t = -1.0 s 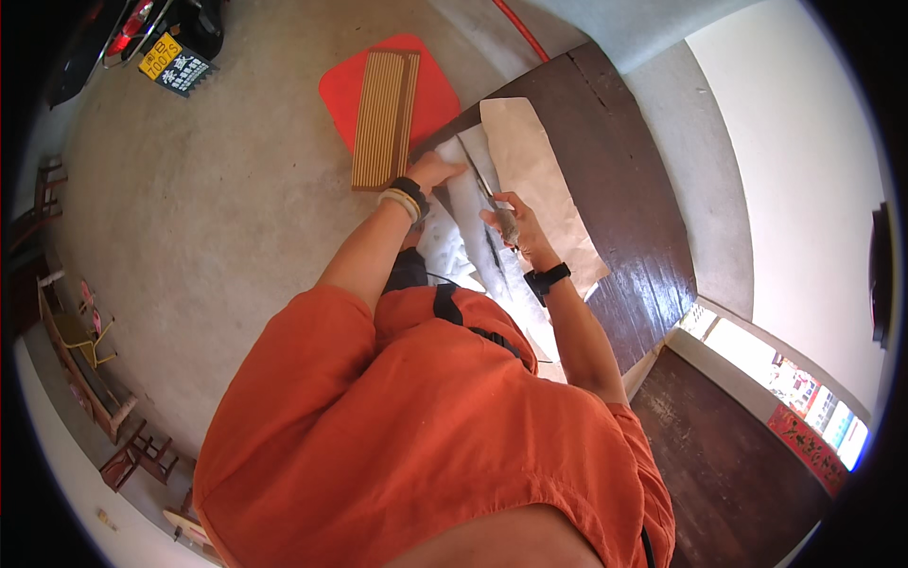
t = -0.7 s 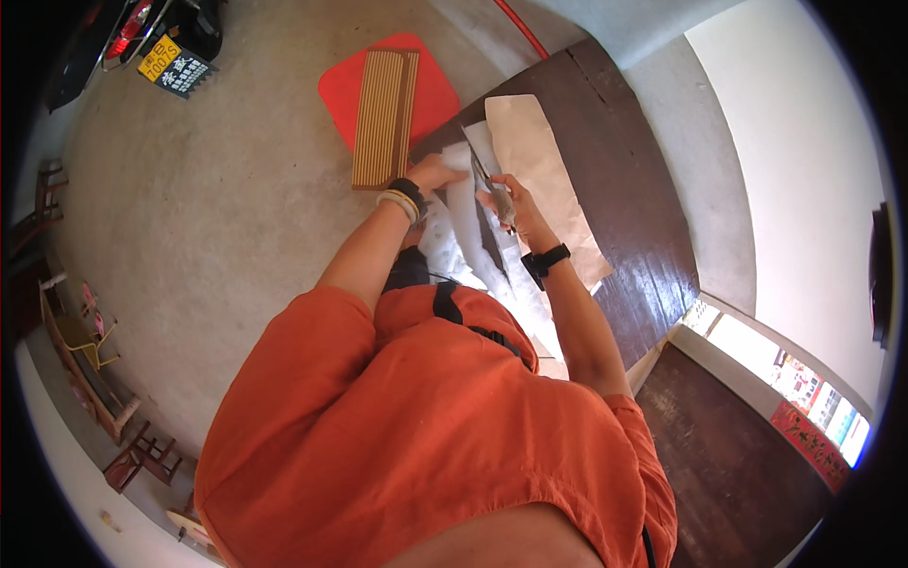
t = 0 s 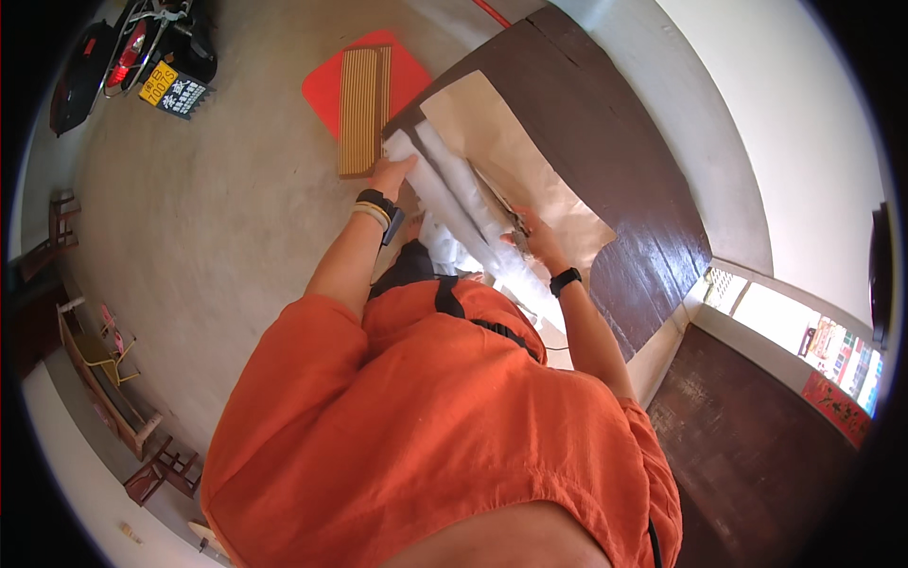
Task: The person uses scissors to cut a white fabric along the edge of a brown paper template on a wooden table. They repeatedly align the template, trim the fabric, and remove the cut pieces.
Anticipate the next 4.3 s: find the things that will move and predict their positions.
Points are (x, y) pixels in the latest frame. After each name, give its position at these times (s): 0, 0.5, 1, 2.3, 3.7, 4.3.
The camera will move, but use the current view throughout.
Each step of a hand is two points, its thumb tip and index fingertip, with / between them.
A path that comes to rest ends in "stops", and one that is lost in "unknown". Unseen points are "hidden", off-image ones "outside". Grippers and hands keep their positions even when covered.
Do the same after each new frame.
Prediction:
metal scissors: (506, 212) (525, 210) (540, 216) (610, 278) stops
brown paper template: (512, 160) (512, 160) (512, 160) (583, 171) (623, 174) (623, 174)
shaped white fabric piece: (465, 186) (465, 186) (465, 186) (501, 188) (569, 171) (621, 133)
long white fabric strip: (445, 210) (381, 248) (357, 282) hidden hidden hidden
left hand: (414, 156)/(412, 153) (266, 230)/(265, 229) (252, 275)/(241, 281) (488, 197)/(485, 195) (544, 142)/(551, 148) (588, 68)/(596, 76)
right hand: (502, 240)/(512, 210) (519, 240)/(533, 210) (528, 242)/(545, 211) (626, 251)/(625, 246) (499, 229)/(520, 234) (456, 242)/(481, 231)

